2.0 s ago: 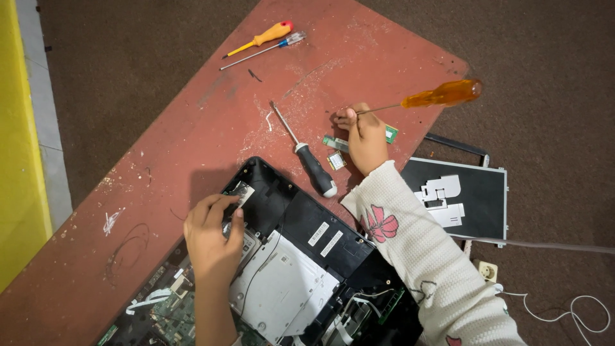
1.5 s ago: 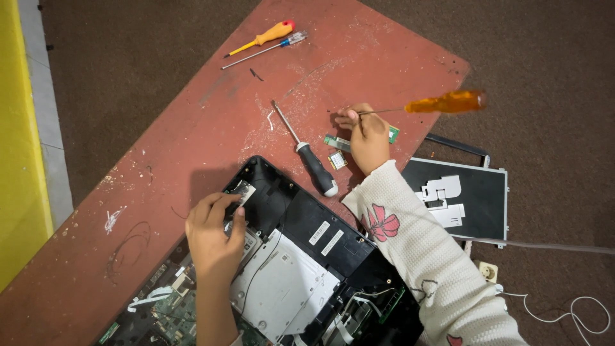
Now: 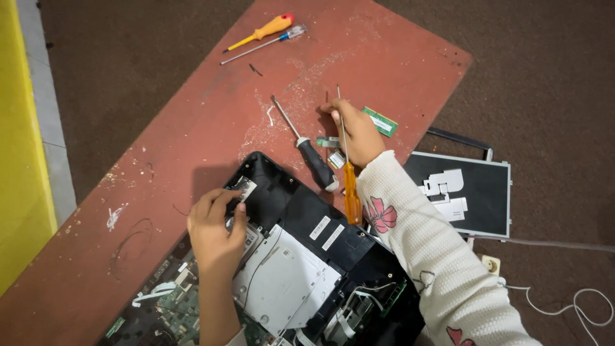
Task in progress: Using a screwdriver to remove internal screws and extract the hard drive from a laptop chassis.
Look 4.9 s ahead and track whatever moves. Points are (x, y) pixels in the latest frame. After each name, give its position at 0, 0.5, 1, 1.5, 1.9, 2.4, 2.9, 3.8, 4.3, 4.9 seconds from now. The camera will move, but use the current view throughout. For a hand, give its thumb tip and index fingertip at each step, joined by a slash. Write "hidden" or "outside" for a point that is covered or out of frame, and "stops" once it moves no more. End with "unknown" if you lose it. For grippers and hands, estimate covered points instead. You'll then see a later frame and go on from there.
translucent amber-handled screwdriver: (350, 175) (362, 175) (376, 174) (370, 181) (281, 263) (291, 250) (328, 204) (211, 147) (235, 147) (237, 164)
left hand: (242, 203)/(239, 195) (244, 205)/(240, 197) (243, 205)/(240, 196) (224, 201)/(230, 193) (181, 206)/(181, 195) (184, 204)/(183, 192) (187, 201)/(187, 188) (185, 205)/(192, 192) (216, 205)/(225, 189) (191, 214)/(204, 188)
right hand: (335, 112)/(324, 105) (340, 108)/(327, 103) (358, 101)/(344, 85) (332, 103)/(328, 90) (209, 206)/(196, 198) (232, 199)/(205, 184) (220, 200)/(216, 193) (216, 211)/(246, 206) (236, 208)/(254, 208) (232, 216)/(248, 216)

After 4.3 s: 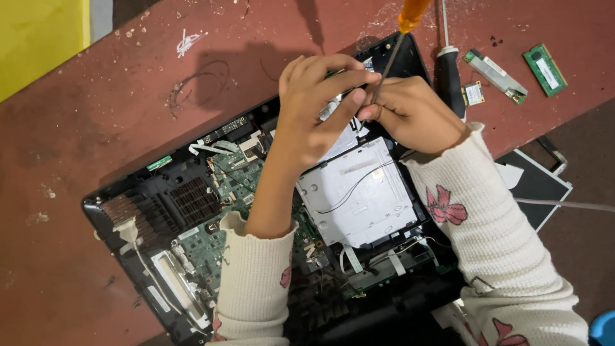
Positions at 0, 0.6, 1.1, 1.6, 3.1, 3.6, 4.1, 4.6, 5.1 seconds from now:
translucent amber-handled screwdriver: (406, 27) (397, 51) (348, 77) (342, 73) (334, 62) (352, 64) (347, 65) (351, 66) (353, 65)
left hand: (361, 92)/(375, 78) (351, 89)/(370, 63) (371, 109)/(368, 94) (348, 103)/(352, 59) (351, 87)/(346, 61) (366, 98)/(369, 90) (363, 95)/(357, 88) (369, 97)/(366, 87) (368, 97)/(358, 89)
right hand: (360, 108)/(376, 117) (354, 115)/(366, 124) (368, 119)/(364, 136) (379, 121)/(348, 136) (353, 124)/(334, 120) (354, 120)/(357, 125) (355, 126)/(344, 119) (354, 125)/(351, 123) (356, 131)/(337, 112)

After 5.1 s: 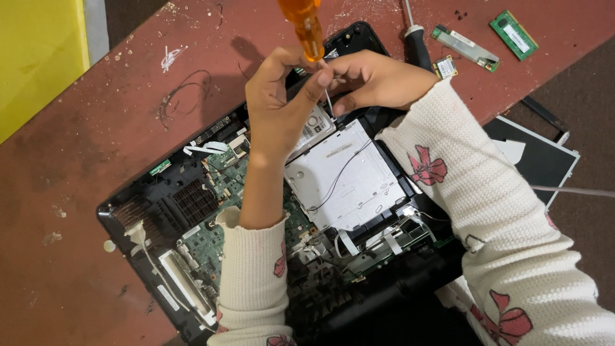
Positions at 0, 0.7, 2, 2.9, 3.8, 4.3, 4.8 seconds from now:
translucent amber-handled screwdriver: (313, 48) (317, 52) (318, 50) (321, 49) (300, 45) (307, 44) (310, 42)
left hand: (328, 72)/(317, 67) (331, 75)/(324, 67) (330, 74)/(317, 71) (332, 75)/(322, 72) (328, 75)/(332, 70) (319, 73)/(335, 57) (321, 71)/(334, 62)
right hand: (331, 112)/(311, 98) (330, 105)/(324, 102) (331, 110)/(314, 100) (330, 100)/(320, 103) (330, 109)/(316, 102) (328, 101)/(336, 103) (328, 100)/(326, 100)

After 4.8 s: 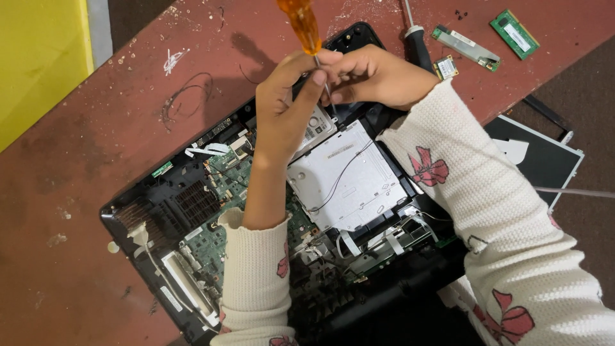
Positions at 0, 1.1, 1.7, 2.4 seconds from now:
translucent amber-handled screwdriver: (310, 42) (278, 53) (262, 46) (163, 44)
left hand: (322, 72)/(334, 62) (313, 69)/(325, 67) (304, 66)/(312, 58) (216, 59)/(214, 35)
right hand: (328, 101)/(327, 100) (329, 82)/(323, 83) (328, 85)/(323, 76) (335, 63)/(321, 72)

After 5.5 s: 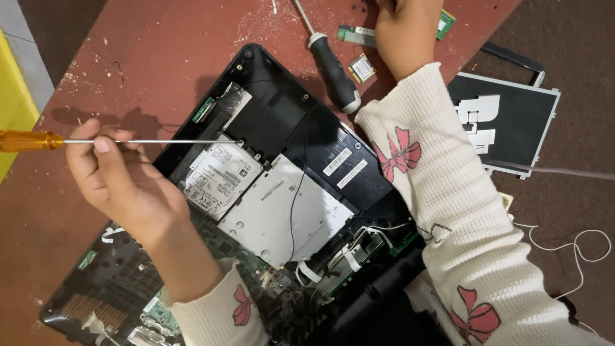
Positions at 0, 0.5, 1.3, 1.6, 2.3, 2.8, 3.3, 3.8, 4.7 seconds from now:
translucent amber-handled screwdriver: (56, 141) (59, 142) (62, 143) (62, 143) (61, 143) (43, 138) (128, 134) (157, 143) (151, 144)
silver laptop hard drive: (221, 177) (221, 177) (221, 177) (221, 177) (221, 177) (221, 177) (221, 177) (214, 177) (201, 178)
left hand: (101, 139)/(96, 128) (105, 141)/(99, 131) (106, 142)/(100, 133) (105, 142)/(99, 134) (109, 144)/(103, 132) (109, 153)/(100, 141) (167, 162)/(132, 155) (179, 164)/(154, 159) (173, 166)/(150, 161)

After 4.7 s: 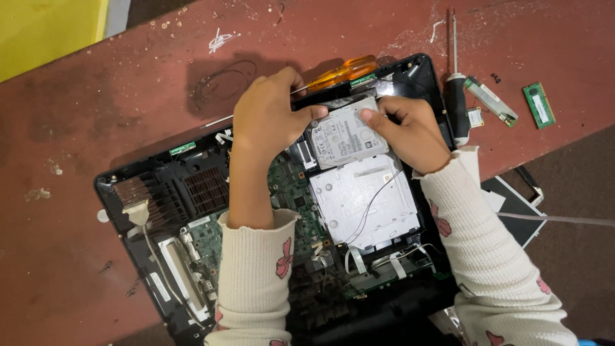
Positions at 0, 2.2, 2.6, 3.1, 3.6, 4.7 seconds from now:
translucent amber-handled screwdriver: (317, 84) (285, 75) (261, 60) (258, 65) hidden outside
silver laptop hard drive: (347, 133) (453, 209) (458, 190) (453, 185) (464, 179) (464, 179)
left hand: (323, 111)/(301, 97) (278, 103)/(265, 94) (259, 90)/(244, 81) (255, 97)/(241, 93) (268, 69)/(263, 59) outside/(313, 337)
right hand: (366, 110)/(385, 132) (433, 221)/(436, 219) (434, 199)/(433, 199) (420, 194)/(423, 192) (396, 213)/(395, 213) outside

